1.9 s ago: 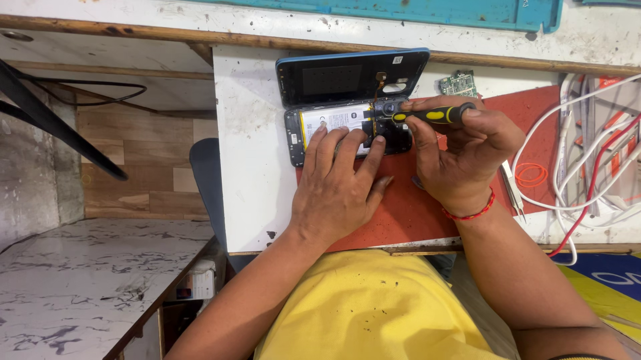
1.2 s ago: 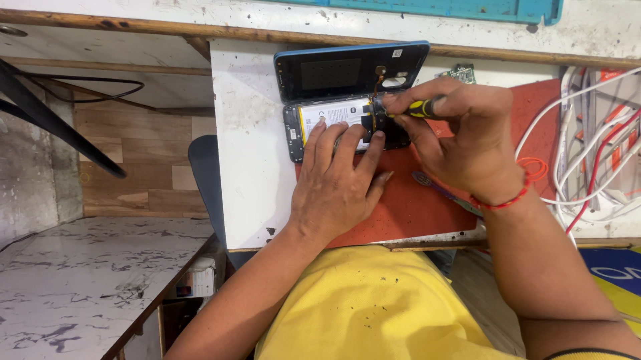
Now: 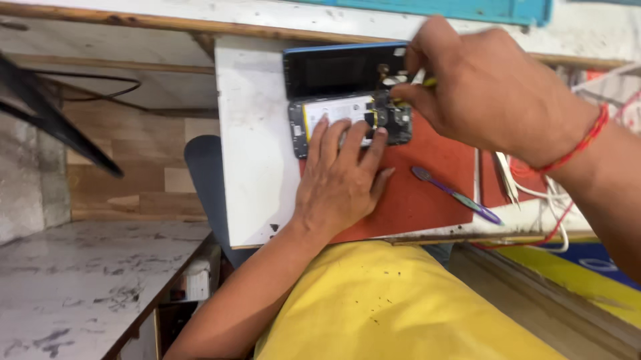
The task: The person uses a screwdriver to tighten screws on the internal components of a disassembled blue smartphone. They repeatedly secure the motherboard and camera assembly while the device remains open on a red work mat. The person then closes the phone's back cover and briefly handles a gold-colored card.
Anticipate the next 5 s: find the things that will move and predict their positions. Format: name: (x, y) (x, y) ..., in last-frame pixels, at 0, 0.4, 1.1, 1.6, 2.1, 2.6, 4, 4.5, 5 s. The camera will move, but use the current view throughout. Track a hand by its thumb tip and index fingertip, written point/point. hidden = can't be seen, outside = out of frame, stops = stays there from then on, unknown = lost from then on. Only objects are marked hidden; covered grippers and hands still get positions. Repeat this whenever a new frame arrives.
black and yellow screwdriver: (425, 85) (413, 123) hidden hidden hidden hidden hidden (507, 156) (503, 150)
right hand: (404, 110)/(418, 78) (403, 120)/(411, 89) (398, 111)/(407, 74) (397, 107)/(417, 75) (395, 102)/(404, 71) outside (430, 144)/(433, 136) (415, 149)/(419, 144) (419, 160)/(412, 142)

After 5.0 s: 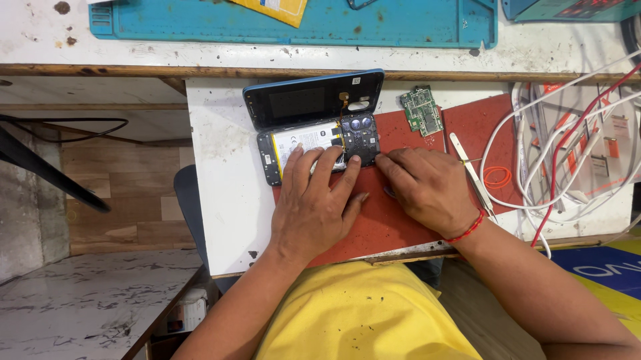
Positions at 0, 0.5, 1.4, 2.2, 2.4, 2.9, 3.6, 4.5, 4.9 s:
black and yellow screwdriver: (467, 162) (459, 163) (445, 164) (435, 165) (434, 166) (422, 172) (409, 158) (412, 137) (407, 164)
right hand: (389, 175)/(380, 158) (396, 163)/(393, 147) (422, 162)/(477, 165) (413, 164)/(461, 166) (415, 167)/(460, 168) (393, 171)/(449, 168) (405, 171)/(405, 151) (397, 150)/(417, 126) (399, 177)/(403, 155)

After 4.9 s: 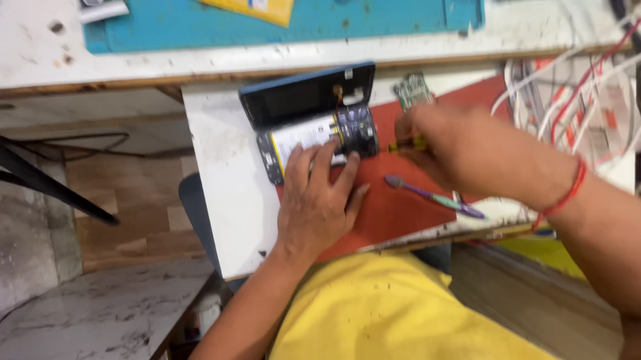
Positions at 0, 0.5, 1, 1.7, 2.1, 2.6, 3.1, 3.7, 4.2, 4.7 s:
black and yellow screwdriver: (415, 144) outside hidden hidden hidden (455, 134) (444, 126) (452, 140) (461, 140) (403, 156)
left hand: (365, 181)/(357, 151) (368, 182)/(358, 153) (368, 181)/(356, 157) (369, 182)/(356, 160) (371, 183)/(361, 148) (336, 177)/(341, 157) (337, 175)/(338, 158) (339, 175)/(339, 162) (340, 176)/(339, 163) (346, 178)/(348, 157)
right hand: (407, 159)/(410, 136) (581, 10)/outside (475, 4)/outside outside/(504, 3) (392, 124)/(401, 118) (369, 157)/(374, 149) (368, 158)/(361, 150) (369, 161)/(358, 154) (370, 158)/(364, 147) (390, 165)/(423, 146)

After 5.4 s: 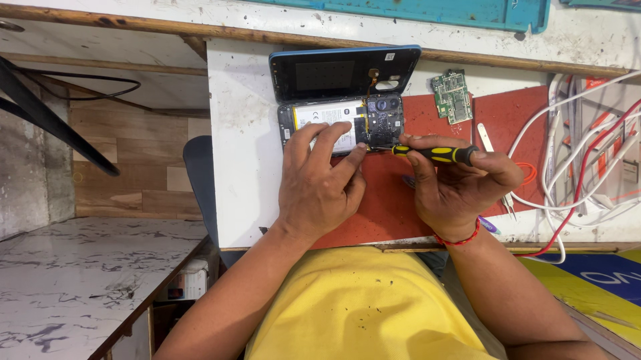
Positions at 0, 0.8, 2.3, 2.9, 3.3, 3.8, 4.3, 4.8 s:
black and yellow screwdriver: (437, 153) (417, 138) (399, 147) (384, 133) hidden hidden hidden hidden
right hand: (413, 156)/(466, 153) (382, 151)/(440, 133) (394, 148)/(400, 122) (381, 142)/(387, 117) (572, 14)/(565, 11) (522, 8)/(525, 6) (535, 19)/(530, 28) (395, 99)/(402, 95)

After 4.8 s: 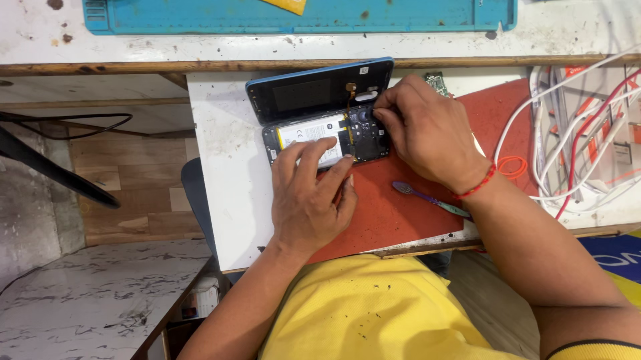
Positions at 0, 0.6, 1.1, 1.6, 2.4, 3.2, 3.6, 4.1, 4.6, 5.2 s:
black and yellow screwdriver: hidden hidden hidden hidden (432, 114) (409, 109) (406, 109) (393, 99) (379, 92) (358, 97)
left hand: (348, 182)/(348, 162) (351, 182)/(347, 162) (351, 181)/(347, 163) (351, 181)/(348, 162) (361, 182)/(358, 152) stops
right hand: (378, 111)/(385, 107) (355, 112)/(360, 110) (353, 115)/(353, 109) (384, 108)/(382, 89) (411, 118)/(474, 102) (391, 116)/(440, 107) (388, 116)/(435, 107) (383, 109)/(420, 95) (351, 95)/(373, 76) (362, 95)/(365, 62)

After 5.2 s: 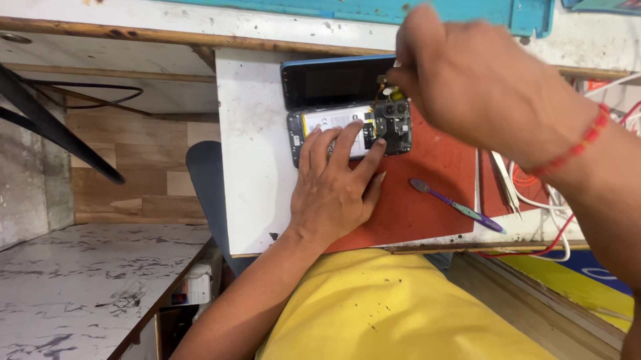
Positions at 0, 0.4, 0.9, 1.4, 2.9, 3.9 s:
black and yellow screwdriver: (398, 93) (391, 88) (410, 88) hidden hidden (505, 115)
right hand: (401, 92)/(410, 59) (396, 80)/(411, 47) (404, 96)/(408, 47) (572, 5)/outside (545, 28)/(546, 33) (411, 109)/(401, 103)

